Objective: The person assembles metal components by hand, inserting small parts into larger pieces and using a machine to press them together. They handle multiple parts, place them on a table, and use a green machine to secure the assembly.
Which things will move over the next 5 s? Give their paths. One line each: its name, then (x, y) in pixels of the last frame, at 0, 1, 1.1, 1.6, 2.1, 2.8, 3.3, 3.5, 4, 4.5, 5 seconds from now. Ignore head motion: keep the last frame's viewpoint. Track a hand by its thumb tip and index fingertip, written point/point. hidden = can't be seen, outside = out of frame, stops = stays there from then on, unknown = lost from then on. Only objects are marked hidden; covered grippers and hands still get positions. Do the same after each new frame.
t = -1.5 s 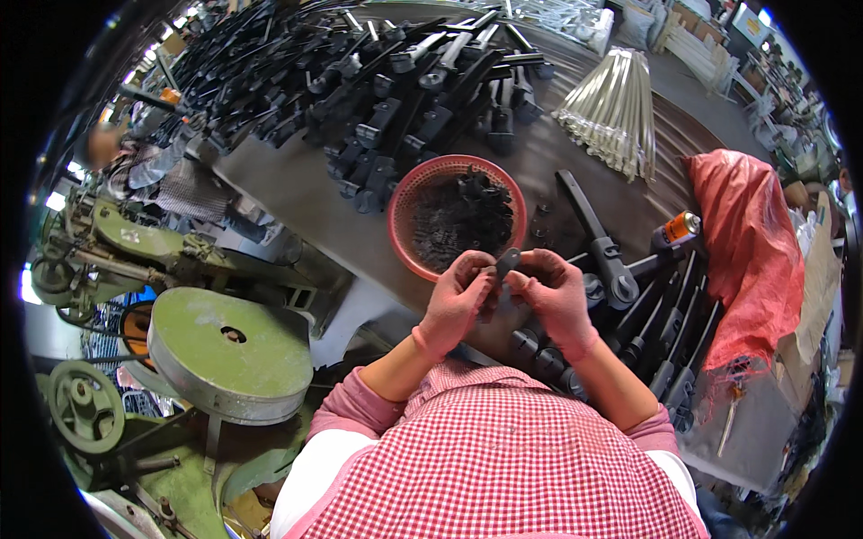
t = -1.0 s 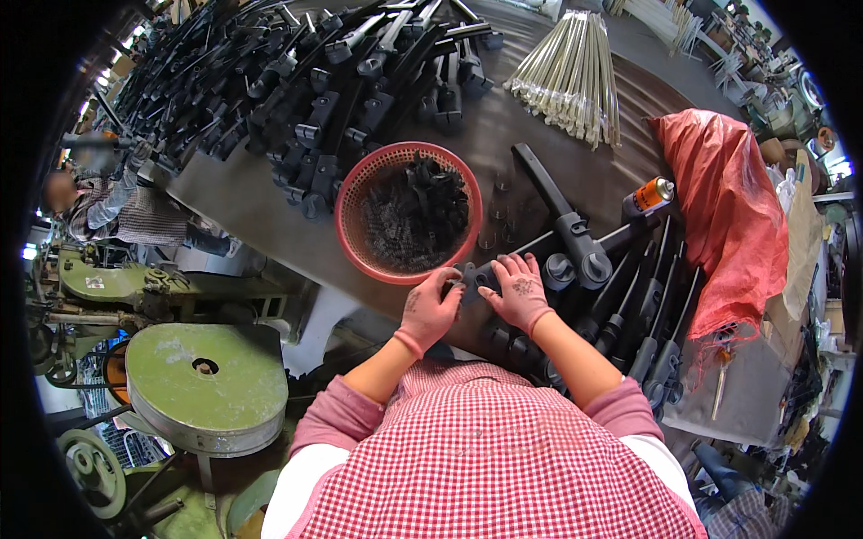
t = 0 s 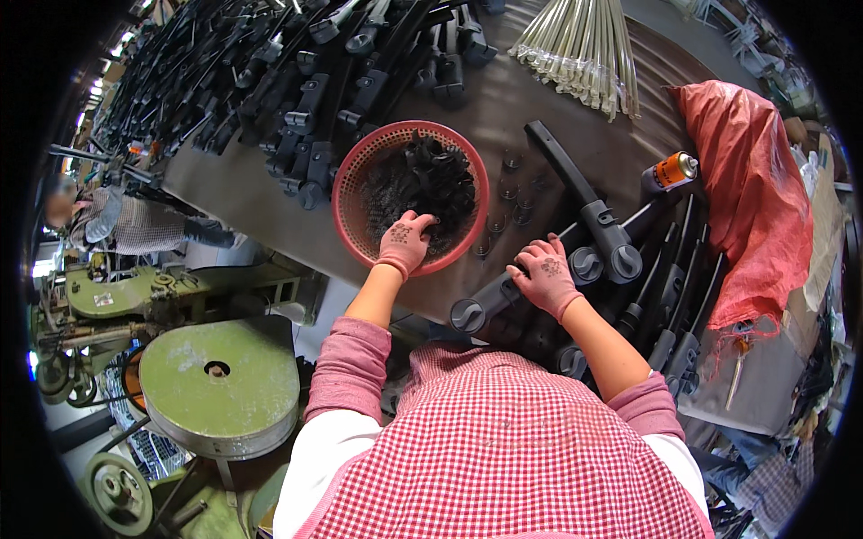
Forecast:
black tube with grey hinge joint: (519, 279) (503, 252) (503, 252) (503, 252) (503, 252) (503, 252) (503, 252) (503, 252) (503, 252) (500, 269) (496, 271)
black plastic clip: hidden hidden hidden hidden hidden hidden (437, 217) (460, 231) (458, 268) (465, 308) hidden
small metal springs: hidden (424, 223) (425, 223) (432, 219) (434, 239) (458, 239) (465, 230) (469, 248) (466, 282) hidden hidden
left hand: (425, 233)/(433, 220) (405, 227)/(396, 209) (403, 221)/(398, 207) (381, 204)/(387, 201) (417, 226)/(423, 229) (402, 202)/(390, 197) (434, 234)/(441, 225) (455, 250)/(461, 238) (452, 279)/(457, 264) (471, 314)/(466, 295) (407, 220)/(416, 206)
right hand: (513, 272)/(519, 260) (423, 236)/(432, 228) (422, 230)/(427, 227) (438, 216)/(431, 213) (437, 240)/(431, 234) (461, 236)/(456, 233) (477, 240)/(474, 228) (476, 257)/(472, 244) (459, 301)/(464, 277) (502, 216)/(507, 204) (498, 203)/(496, 198)

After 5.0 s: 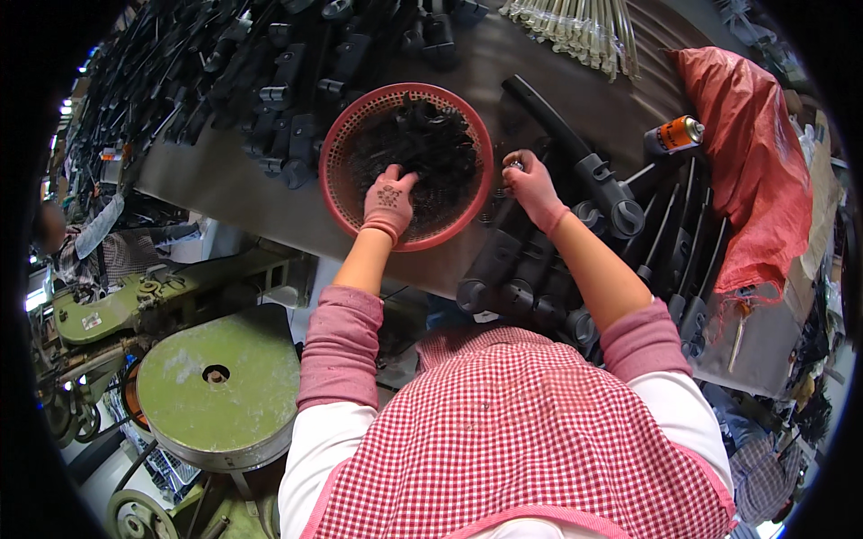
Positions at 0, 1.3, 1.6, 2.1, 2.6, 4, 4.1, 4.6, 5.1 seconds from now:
black plastic clip: hidden (480, 224) (490, 226) (483, 223) (496, 214) hidden hidden hidden hidden
small metal springs: (515, 166) (530, 245) (531, 241) (549, 200) (521, 222) hidden hidden hidden (580, 279)
left hand: (407, 192)/(416, 176) (512, 227)/(517, 229) (508, 218)/(515, 241) (480, 199)/(472, 229) (473, 221)/(481, 229) (473, 179)/(478, 172) (477, 169)/(479, 160) (495, 170)/(506, 149) (556, 269)/(569, 266)
right hand: (507, 168)/(504, 163) (537, 261)/(536, 236) (543, 254)/(539, 226) (542, 215)/(543, 203) (521, 236)/(520, 215) (569, 275)/(555, 264) (580, 272)/(568, 262) (629, 270)/(613, 267) (596, 282)/(581, 274)

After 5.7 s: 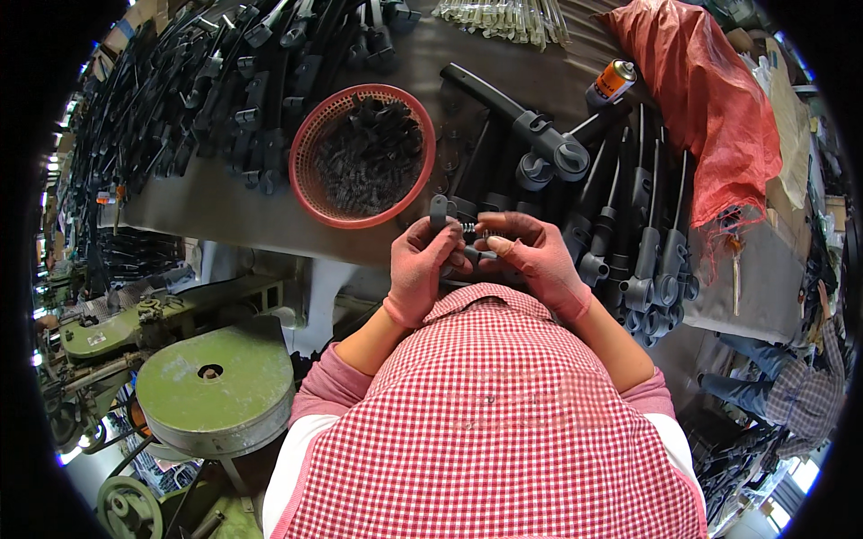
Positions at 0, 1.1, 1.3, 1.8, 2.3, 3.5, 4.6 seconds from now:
black plastic clip: (440, 214) (510, 191) (527, 176) (377, 255) (389, 260) hidden hidden
black plastic clip: hidden hidden hidden hidden hidden (355, 154) (627, 192)
small metal springs: (472, 230) hidden hidden hidden hidden (468, 202) hidden
left hand: (451, 230)/(458, 227) (498, 199)/(508, 184) (526, 191)/(537, 174) (386, 253)/(380, 247) (382, 271)/(387, 262) (366, 157)/(367, 152) (525, 90)/(497, 96)
right hand: (491, 237)/(479, 224) (498, 221)/(498, 203) (522, 207)/(519, 188) (445, 217)/(447, 221) (445, 224)/(440, 228) (473, 203)/(466, 198) (611, 200)/(619, 191)

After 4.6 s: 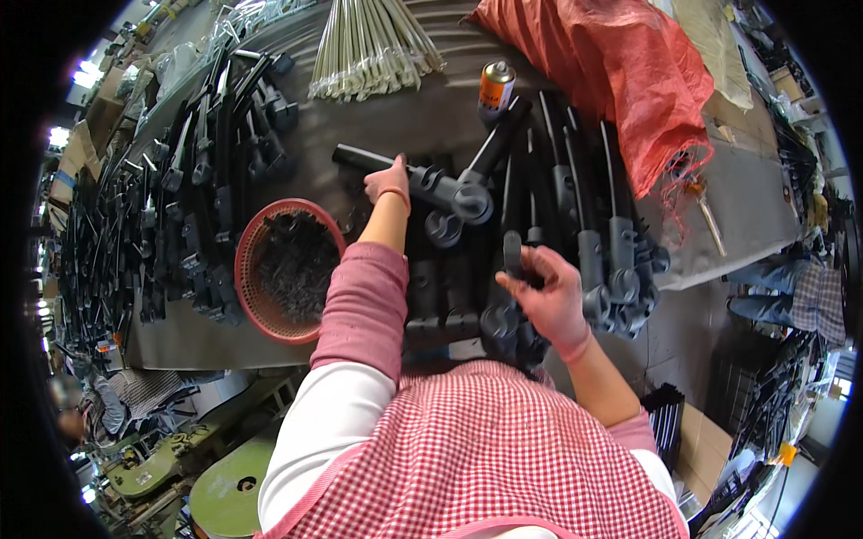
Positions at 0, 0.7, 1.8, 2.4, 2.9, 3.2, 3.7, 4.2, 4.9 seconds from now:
black tube with grey hinge joint: (415, 179) (447, 454) outside outside outside outside outside (395, 471) hidden
black plastic clip: (514, 256) (499, 451) outside hidden hidden hidden hidden hidden hidden
left hand: (403, 163)/(384, 178) (426, 458)/(431, 449) outside outside outside outside outside outside outside
right hand: (497, 274)/(505, 258) (499, 428)/(512, 441) outside outside outside outside outside (429, 504)/(425, 489) (419, 466)/(423, 468)

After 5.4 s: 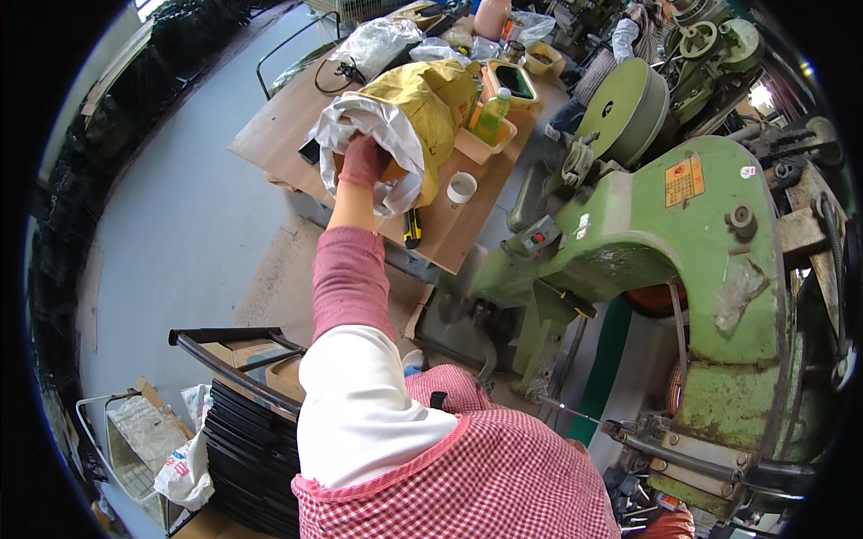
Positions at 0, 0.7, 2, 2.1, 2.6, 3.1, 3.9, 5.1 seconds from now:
handful of silver rivets: hidden hidden hidden hidden (361, 233) (327, 236) hidden hidden
left hand: (375, 142)/(384, 141) (360, 179)/(364, 180) (356, 147)/(367, 146) (350, 145)/(362, 142) (347, 206)/(366, 217) (306, 218)/(325, 210) unknown
right hand: (569, 440)/(567, 439) (549, 388)/(546, 390) (550, 394)/(545, 396) (549, 397)/(546, 399) (552, 415)/(549, 415) (552, 423)/(550, 418) (587, 440)/(582, 437) (519, 491)/(515, 491)

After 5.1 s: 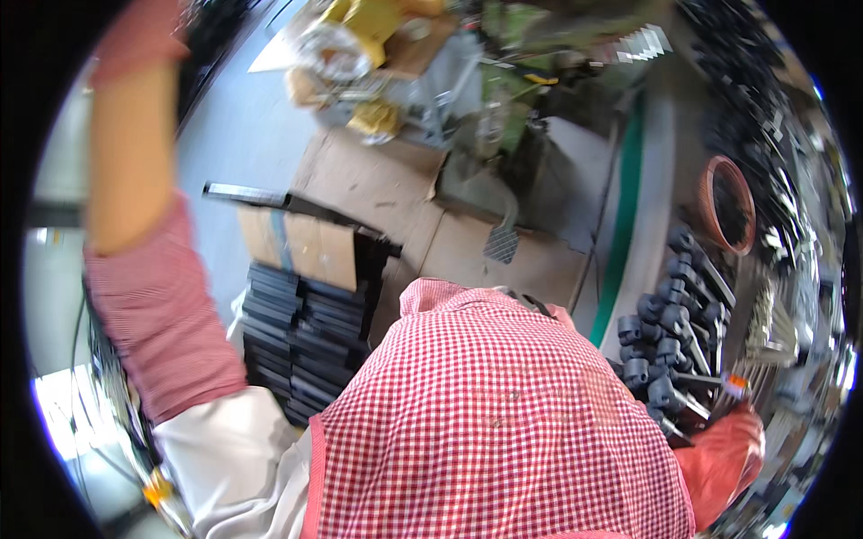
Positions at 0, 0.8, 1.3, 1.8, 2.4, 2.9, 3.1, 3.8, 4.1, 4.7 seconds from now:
right hand: (534, 312)/(531, 315) (339, 340)/(345, 313) (411, 273)/(418, 276) (402, 208)/(405, 209) (368, 199)/(369, 195) (416, 241)/(426, 241) (415, 226)/(417, 232) unknown

